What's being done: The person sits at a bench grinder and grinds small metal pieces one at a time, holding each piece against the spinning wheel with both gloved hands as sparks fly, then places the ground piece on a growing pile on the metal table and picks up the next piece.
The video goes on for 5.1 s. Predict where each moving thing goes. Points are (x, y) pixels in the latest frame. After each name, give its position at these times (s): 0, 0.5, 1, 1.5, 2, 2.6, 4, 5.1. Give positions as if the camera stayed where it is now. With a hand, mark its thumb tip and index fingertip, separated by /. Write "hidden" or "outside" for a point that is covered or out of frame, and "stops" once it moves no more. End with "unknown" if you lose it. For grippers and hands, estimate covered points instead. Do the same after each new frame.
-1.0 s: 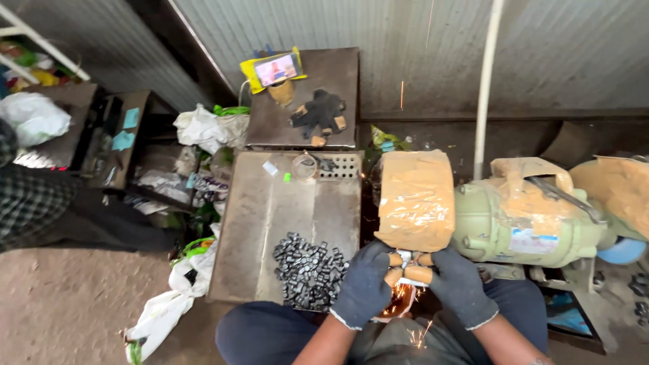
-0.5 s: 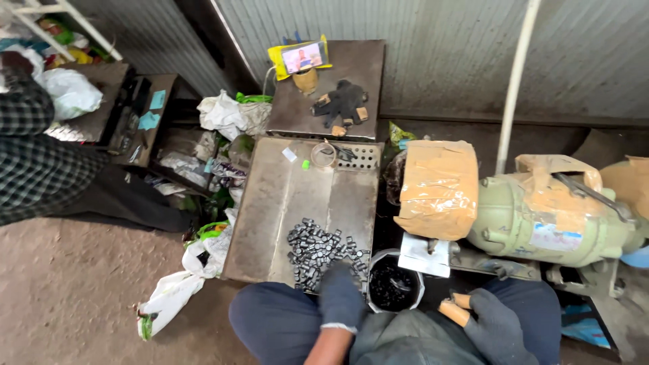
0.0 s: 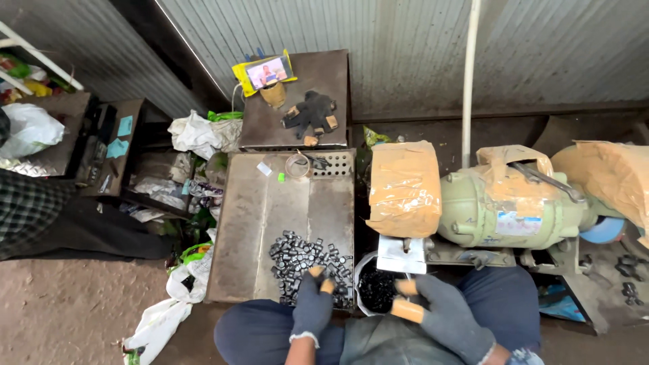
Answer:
small metal piece: (327, 277) (409, 250) (405, 250) (392, 259) hidden hidden hidden hidden
left hand: (331, 279)/(321, 267) (400, 253)/(396, 239) (392, 256)/(393, 244) (388, 269)/(382, 255) (335, 289)/(336, 283) (401, 265)/(392, 245) (331, 286)/(319, 277) (322, 274)/(310, 264)
right hand: (398, 307)/(400, 285) (417, 259)/(419, 247) (411, 259)/(408, 244) (406, 260)/(413, 247) (422, 302)/(436, 292) (418, 268)/(421, 253) (429, 306)/(437, 293) (408, 311)/(412, 296)

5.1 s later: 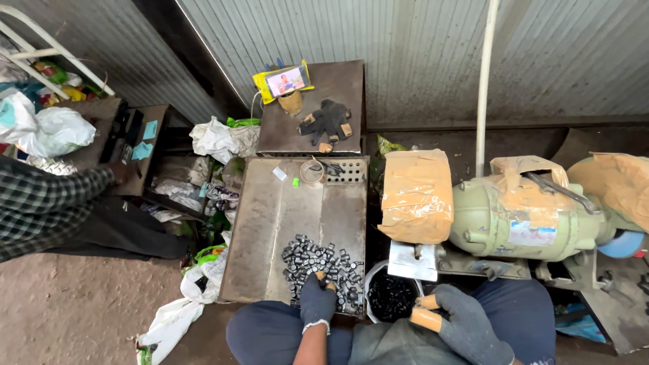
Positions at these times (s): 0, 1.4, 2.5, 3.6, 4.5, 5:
handful of small metal pieces: hidden (295, 258) (374, 318) hidden hidden (375, 338)
left hand: (333, 278)/(321, 267) (289, 233)/(297, 234) (386, 303)/(392, 303) (402, 261)/(407, 252) (398, 325)/(395, 309) (365, 291)/(393, 304)
right hand: (418, 317)/(423, 303) (408, 307)/(412, 280) (441, 301)/(436, 290) (424, 263)/(419, 251) (419, 319)/(415, 295) (398, 330)/(384, 307)

